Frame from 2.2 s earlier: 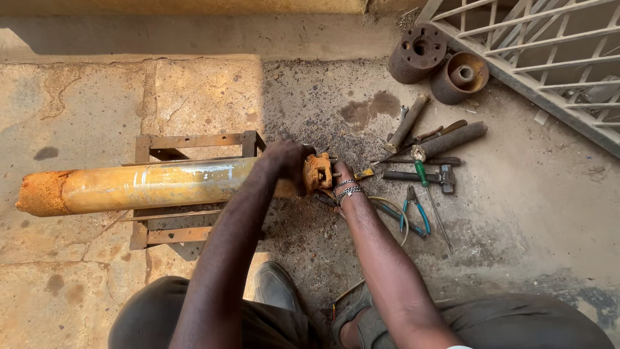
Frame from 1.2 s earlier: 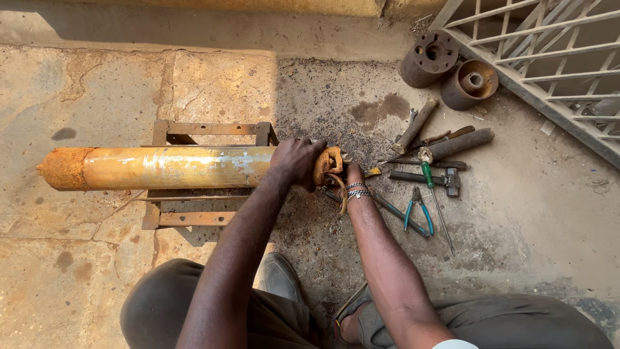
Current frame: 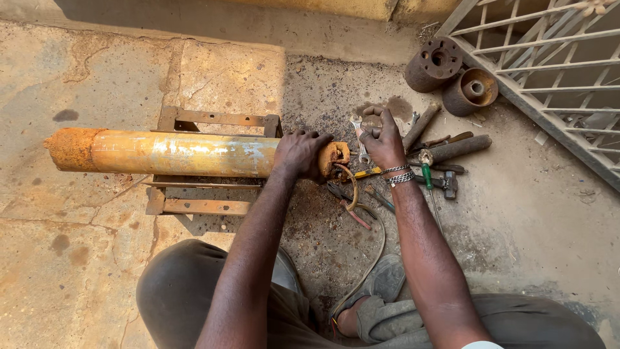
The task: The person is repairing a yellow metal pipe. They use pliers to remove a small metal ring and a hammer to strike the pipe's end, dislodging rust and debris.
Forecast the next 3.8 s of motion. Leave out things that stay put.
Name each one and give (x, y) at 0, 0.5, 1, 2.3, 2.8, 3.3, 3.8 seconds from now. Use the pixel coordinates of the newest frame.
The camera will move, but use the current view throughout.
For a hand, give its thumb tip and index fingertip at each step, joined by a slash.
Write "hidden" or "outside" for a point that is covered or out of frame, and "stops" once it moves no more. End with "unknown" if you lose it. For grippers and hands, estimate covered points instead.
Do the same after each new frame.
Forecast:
silver wrench: (360, 141) (356, 133) (345, 130) (349, 125) stops
yellow utility knife: (366, 174) (366, 174) (366, 174) (372, 123) (348, 101) (341, 117) (361, 104)
left hand: (324, 185)/(332, 137) (325, 185)/(331, 138) (325, 185)/(331, 139) (351, 174)/(333, 147) (350, 175)/(334, 144) (350, 178)/(335, 138) (348, 184)/(334, 145)
right hand: (358, 130)/(363, 116) (359, 123)/(352, 135) (345, 127)/(349, 139) (369, 124)/(369, 124) (358, 116)/(344, 115) (356, 123)/(341, 122) (373, 109)/(357, 106)

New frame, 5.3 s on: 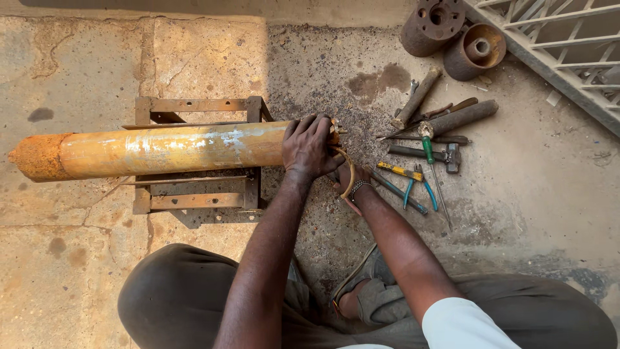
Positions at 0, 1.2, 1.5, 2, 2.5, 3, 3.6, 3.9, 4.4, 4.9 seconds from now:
silver wrench: hidden (387, 103) (336, 99) (330, 109) (351, 100) (331, 133) (332, 134) (343, 101) (353, 107) (338, 129)
pink-handled pliers: (349, 202) (411, 151) stops
yellowish electrical cable: (349, 186) (372, 207) stops
left hand: (339, 160)/(324, 124) (299, 145)/(309, 115) (306, 160)/(310, 113) (312, 166)/(310, 115) (316, 167)/(311, 117) (313, 163)/(315, 115) (316, 165)/(312, 118) (311, 157)/(316, 112) (306, 149)/(314, 112) (317, 170)/(311, 117)
right hand: (328, 190)/(336, 173) (386, 89)/(372, 103) (334, 93)/(338, 107) (331, 100)/(336, 114) (348, 92)/(341, 107) (329, 131)/(332, 133) (327, 124)/(332, 127) (342, 93)/(339, 110) (350, 103)/(347, 116) (336, 121)/(339, 129)

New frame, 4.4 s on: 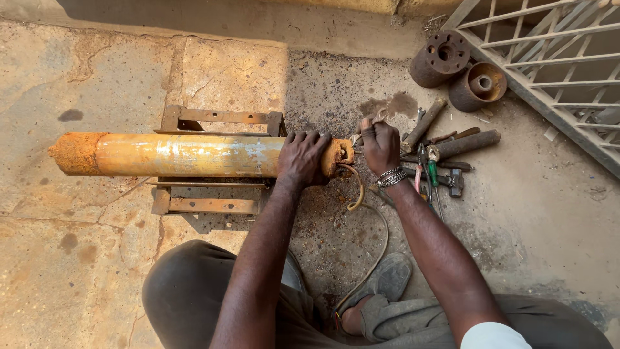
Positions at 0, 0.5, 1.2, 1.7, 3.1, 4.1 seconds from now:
silver wrench: (366, 129) (351, 149) (365, 117) (364, 127) (352, 130) (364, 123)
left hand: (317, 167)/(328, 132) (327, 186)/(324, 137) (319, 174)/(325, 134) (318, 176)/(323, 136) (312, 156)/(328, 132) (321, 177)/(326, 136)
right hand: (363, 125)/(359, 138) (349, 141)/(350, 149) (362, 109)/(355, 125) (360, 127)/(355, 135) (351, 120)/(351, 133) (358, 124)/(357, 136)

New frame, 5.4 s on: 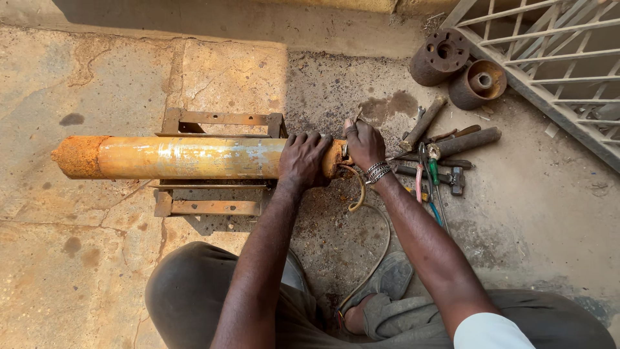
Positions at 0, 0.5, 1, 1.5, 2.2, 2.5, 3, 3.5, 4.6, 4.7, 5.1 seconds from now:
silver wrench: (352, 128) (352, 127) (365, 124) (358, 129) (350, 131) (359, 143) (360, 145) (357, 146) (366, 125) (353, 129) (361, 125)
left hand: (322, 166)/(328, 132) (316, 162)/(325, 136) (319, 172)/(327, 136) (312, 155)/(329, 134) (317, 158)/(331, 131) (321, 172)/(327, 137) (327, 182)/(326, 138) (323, 182)/(324, 137) (316, 167)/(327, 134) (322, 180)/(325, 137) (316, 163)/(329, 132)
right hand: (352, 122)/(352, 134) (352, 117)/(354, 132) (360, 119)/(357, 134) (354, 122)/(356, 137) (347, 125)/(350, 140) (356, 137)/(357, 147) (361, 140)/(358, 146) (358, 140)/(354, 148) (361, 117)/(355, 131) stops

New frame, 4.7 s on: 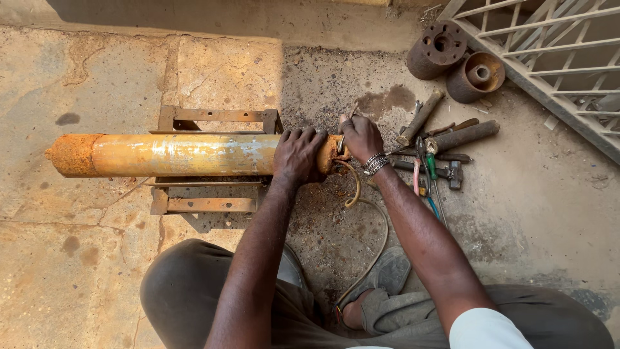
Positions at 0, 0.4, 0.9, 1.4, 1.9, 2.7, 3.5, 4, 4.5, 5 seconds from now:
silver wrench: (349, 126) (357, 122) (350, 126) (346, 123) (343, 133) (374, 122) (357, 135) (378, 158) (364, 188) (364, 188)
left hand: (319, 177)/(320, 134) (313, 161)/(325, 129) (310, 154)/(324, 129) (318, 176)/(321, 129) (318, 171)/(321, 129) (315, 167)/(326, 127) (340, 143)/(326, 126) (334, 135)/(323, 131) (330, 136)/(322, 129) (327, 128)/(320, 126)
right hand: (350, 114)/(348, 129) (353, 115)/(349, 128) (350, 114)/(345, 128) (345, 113)/(344, 128) (339, 127)/(340, 136) (373, 116)/(365, 125) (352, 126)/(348, 137) (365, 153)/(362, 161) (383, 183)/(394, 169) (383, 169)/(400, 155)

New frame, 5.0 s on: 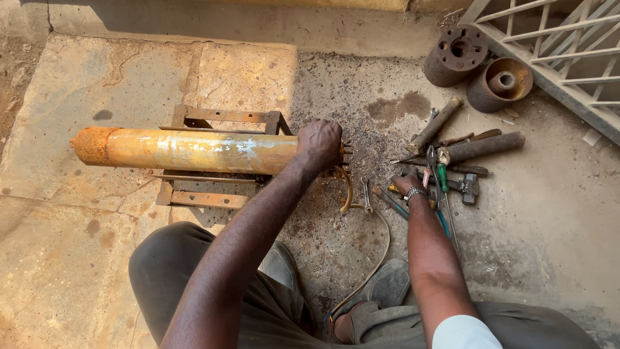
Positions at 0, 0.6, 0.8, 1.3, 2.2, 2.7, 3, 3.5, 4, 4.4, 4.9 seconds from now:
pink-handled pliers: (428, 171) (457, 171) (439, 167) (390, 157) stops
metal-handled hammer: (452, 185) (450, 176) (439, 172) (435, 186) (343, 218) (343, 233) (344, 213) (371, 246) (375, 240) (376, 237) (376, 230)
left hand: (331, 134)/(324, 132) (337, 148)/(327, 139) (344, 153)/(330, 138) (343, 153)/(332, 137) (344, 140)/(332, 134) (348, 149)/(332, 135) (349, 148)/(335, 135) (345, 147)/(338, 138) (336, 138)/(329, 133) (341, 145)/(336, 141) (343, 150)/(334, 138)
right hand: (394, 179)/(414, 165) (440, 160)/(436, 162) (467, 148)/(462, 150) (397, 223)/(423, 170) (334, 224)/(346, 207) (332, 233)/(339, 212) (336, 219)/(345, 202) (362, 253)/(358, 230) (370, 248)/(362, 227) (370, 246)/(362, 226) (367, 240)/(361, 222)

